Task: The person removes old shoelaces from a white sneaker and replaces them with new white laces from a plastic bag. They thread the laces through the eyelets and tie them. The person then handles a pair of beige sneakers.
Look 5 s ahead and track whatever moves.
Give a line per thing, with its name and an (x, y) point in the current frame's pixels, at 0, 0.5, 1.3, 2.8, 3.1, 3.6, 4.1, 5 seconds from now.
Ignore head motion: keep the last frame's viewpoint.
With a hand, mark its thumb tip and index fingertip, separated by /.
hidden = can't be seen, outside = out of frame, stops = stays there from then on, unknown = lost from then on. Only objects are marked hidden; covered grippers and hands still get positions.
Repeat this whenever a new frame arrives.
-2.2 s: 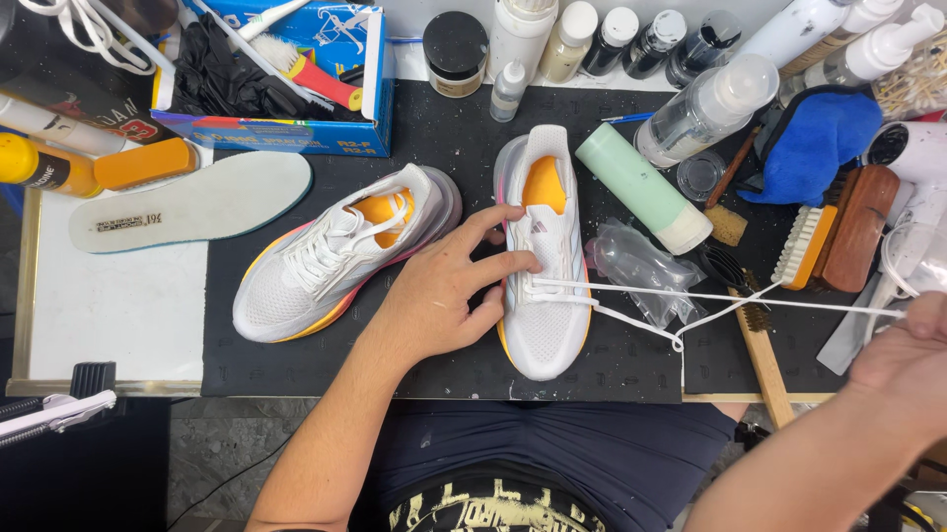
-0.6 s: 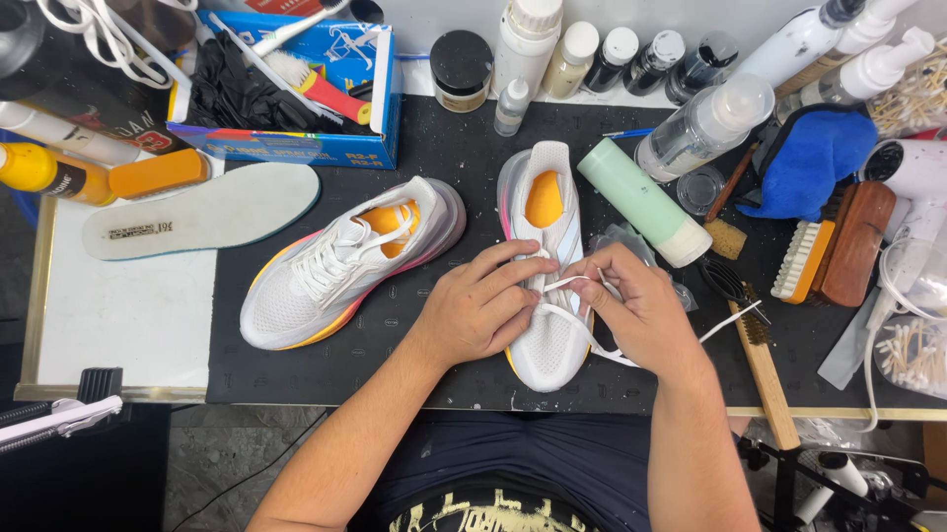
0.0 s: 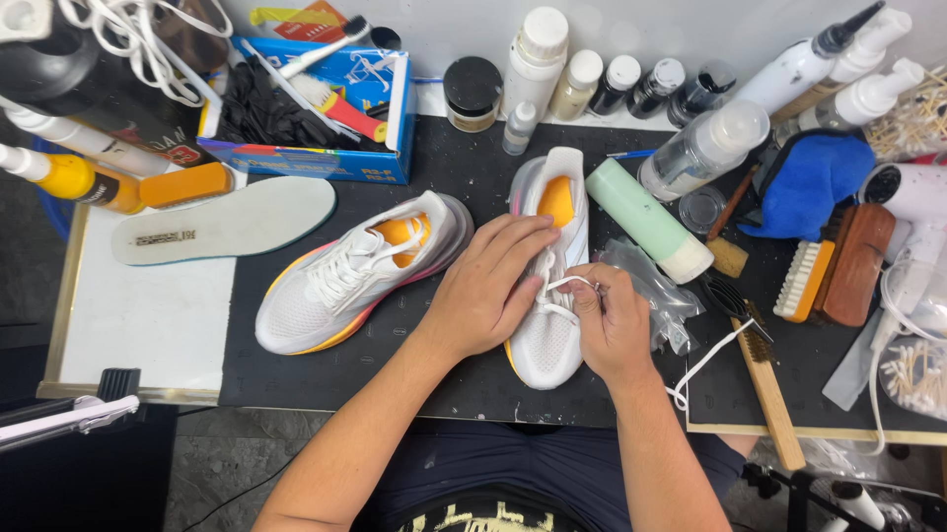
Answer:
white shoelace: (565, 282) (574, 271) (603, 292) (637, 349) (596, 325) (569, 303) (552, 298) (436, 265)
left hand: (535, 287)/(548, 246) (530, 266)/(542, 242) (560, 286)/(564, 269) (545, 288)/(550, 271) (535, 293)/(531, 275) (534, 299)/(542, 284) (542, 303)/(541, 286) (314, 231)/(319, 234)
right hand: (577, 282)/(583, 279) (598, 265)/(607, 263) (600, 300)/(612, 280) (736, 342)/(740, 342) (598, 310)/(599, 291) (570, 310)/(575, 301) (564, 301)/(569, 296) (561, 277)/(551, 275)

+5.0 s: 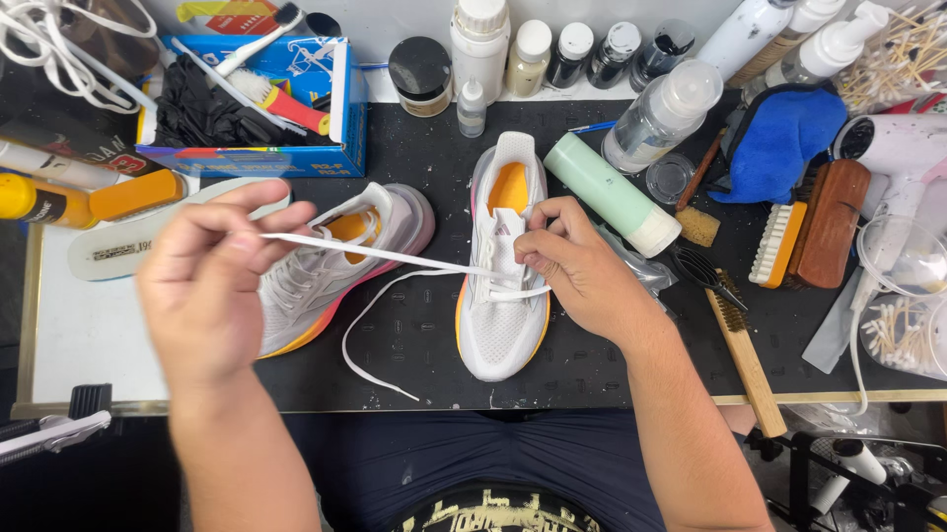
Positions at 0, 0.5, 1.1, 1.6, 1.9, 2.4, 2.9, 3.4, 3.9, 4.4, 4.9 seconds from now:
white shoelace: (388, 256) (332, 266) (456, 271) (486, 273) (497, 283) (496, 280) (496, 284) (495, 283) (503, 276) (500, 268) (482, 267)
left hand: (247, 229)/(254, 232) outside/(8, 227) (450, 294)/(443, 255) (486, 284)/(479, 270) (507, 254)/(503, 241) (501, 233)/(495, 224) (507, 228)/(496, 218) (510, 222)/(492, 214) (503, 223)/(494, 209) (496, 218)/(486, 211) (500, 219)/(490, 216)
right hand: (529, 258)/(519, 257) (528, 259)/(520, 257) (519, 302)/(507, 289) (520, 294)/(513, 284) (517, 292)/(517, 283) (514, 283)/(518, 275) (519, 287)/(514, 270) (520, 292)/(520, 281) (545, 265)/(532, 250) (537, 240)/(532, 233) (529, 264)/(525, 236)

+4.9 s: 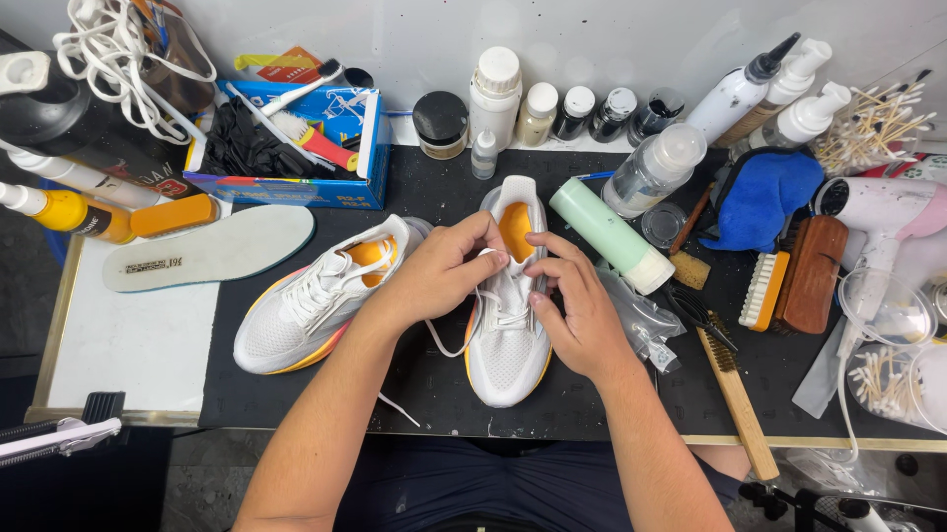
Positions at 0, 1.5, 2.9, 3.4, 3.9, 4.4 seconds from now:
white shoelace: (491, 299) (483, 261) (477, 326) (508, 319) (542, 313) (529, 305)
left hand: (509, 256)/(500, 253) (470, 221)/(459, 213) (373, 372)/(374, 363) (411, 376)/(407, 351) (495, 319)/(518, 271) (513, 292)/(515, 281)
right hand: (534, 299)/(531, 273) (504, 335)/(525, 292) (575, 324)/(585, 319) (594, 323)/(589, 300) (535, 331)/(545, 312) (538, 319)/(518, 308)

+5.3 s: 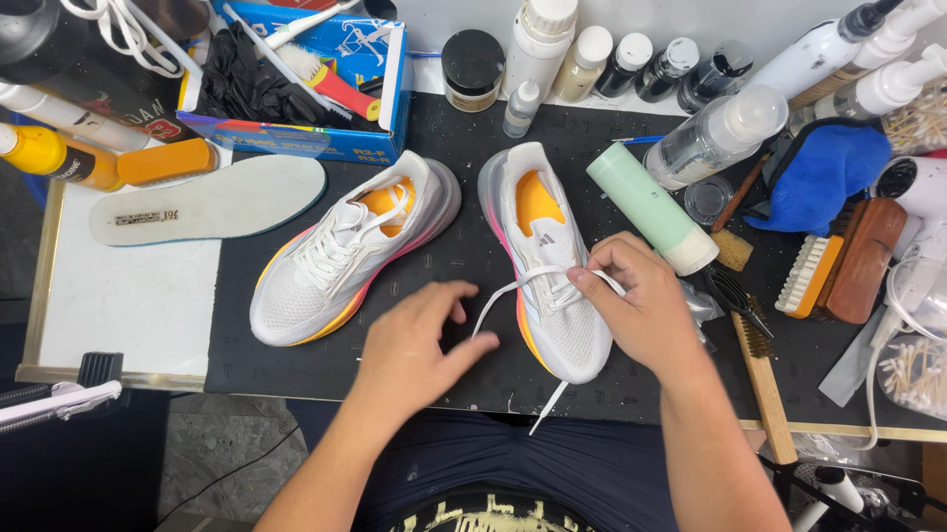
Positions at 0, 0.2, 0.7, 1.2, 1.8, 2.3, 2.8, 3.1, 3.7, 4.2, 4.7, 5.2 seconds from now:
white shoelace: (545, 272) (537, 270) (494, 267) (448, 269) (505, 297) (526, 302) (532, 281) (607, 243) (704, 262) (599, 248) (578, 273) (579, 246)
left hand: (488, 344)/(470, 296) (517, 340)/(489, 247) (411, 288)/(421, 265) (324, 263)/(351, 250) (525, 277)/(506, 264) (537, 279)/(520, 271) (534, 275)/(545, 242) (509, 272)/(541, 240) (519, 285)/(550, 246) (544, 282)/(546, 264) (546, 287)/(552, 270) (546, 297)/(551, 286)
right hand: (572, 275)/(587, 279) (572, 275)/(583, 281) (564, 281)/(568, 267) (568, 281)/(569, 248) (552, 276)/(552, 259) (551, 273)/(550, 255) (568, 268)/(572, 256) (734, 214)/(731, 217) (943, 307)/(920, 278) (648, 250)/(653, 236) (584, 267)/(591, 255) (588, 250)/(587, 229)

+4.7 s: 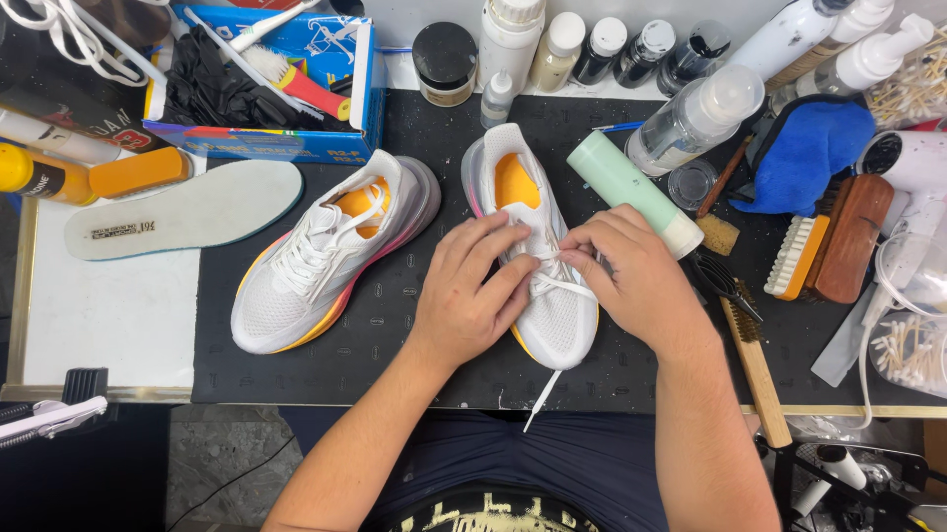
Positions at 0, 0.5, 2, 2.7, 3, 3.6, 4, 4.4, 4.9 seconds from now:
white sneaker with orange lining: (537, 245) (534, 248) (528, 264) (515, 252) (513, 259) (522, 260) (529, 257) (523, 251) (517, 248)
white shoelace: (559, 266) (558, 239) (554, 232) (547, 237) (545, 231) (540, 249) (545, 265) (545, 240) (540, 239)
left hand: (527, 281)/(532, 264) (527, 292)/(531, 280) (533, 216)/(557, 183) (535, 216)/(520, 210) (547, 213)/(531, 202) (518, 231)/(521, 196) (519, 267)/(511, 246) stops
right hand: (565, 260)/(572, 248) (568, 243)/(566, 221) (576, 223)/(585, 217) (574, 233)/(589, 227) (567, 231)/(584, 226) (557, 253)/(546, 235) (556, 233)/(524, 214) (546, 240)/(527, 227) (546, 245)/(537, 234)

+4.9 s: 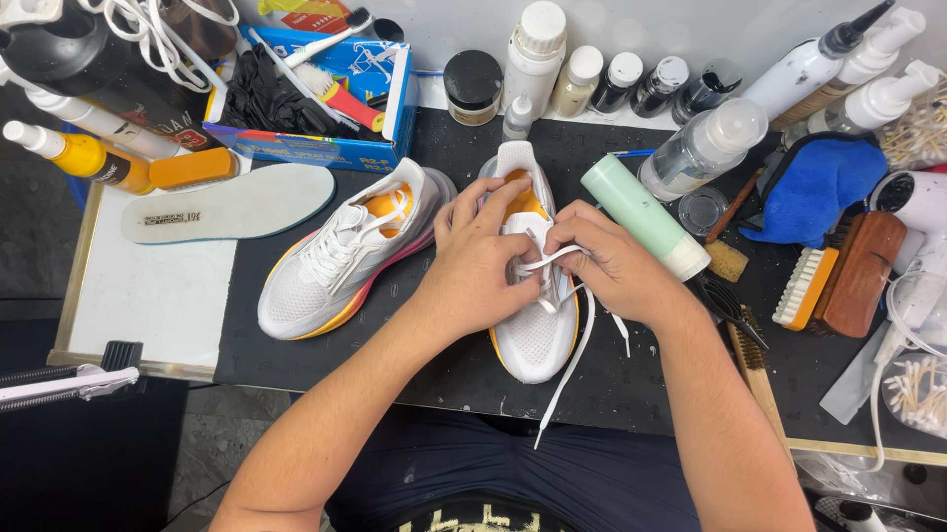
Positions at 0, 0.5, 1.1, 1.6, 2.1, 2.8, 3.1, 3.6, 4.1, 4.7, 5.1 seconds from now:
white sneaker with orange lining: (531, 266) (534, 267) (526, 262) (521, 254) (513, 259) (510, 266) (513, 263) (520, 257) stops
white shoelace: (553, 259) (552, 250) (550, 250) (548, 247) (539, 244) (550, 243) (552, 245) (548, 234) (487, 254) (566, 284) (557, 275)
left hand: (533, 287)/(528, 269) (526, 289)/(520, 275) (520, 287)/(512, 276) (511, 281)/(513, 268) (501, 276)/(504, 259) (505, 276)/(503, 260) (505, 274)/(518, 246) (530, 257)/(526, 215) (411, 212)/(399, 181) (522, 263)/(522, 240) (522, 281)/(524, 263)
right hand: (559, 265)/(551, 253) (555, 255)/(545, 244) (550, 259)/(539, 248) (547, 254)/(539, 242) (530, 252)/(528, 237) (535, 233)/(554, 238) (544, 225)/(555, 235) (551, 220)/(566, 218) (581, 454)/(559, 424) (593, 298)/(591, 291) (564, 276)/(570, 272)

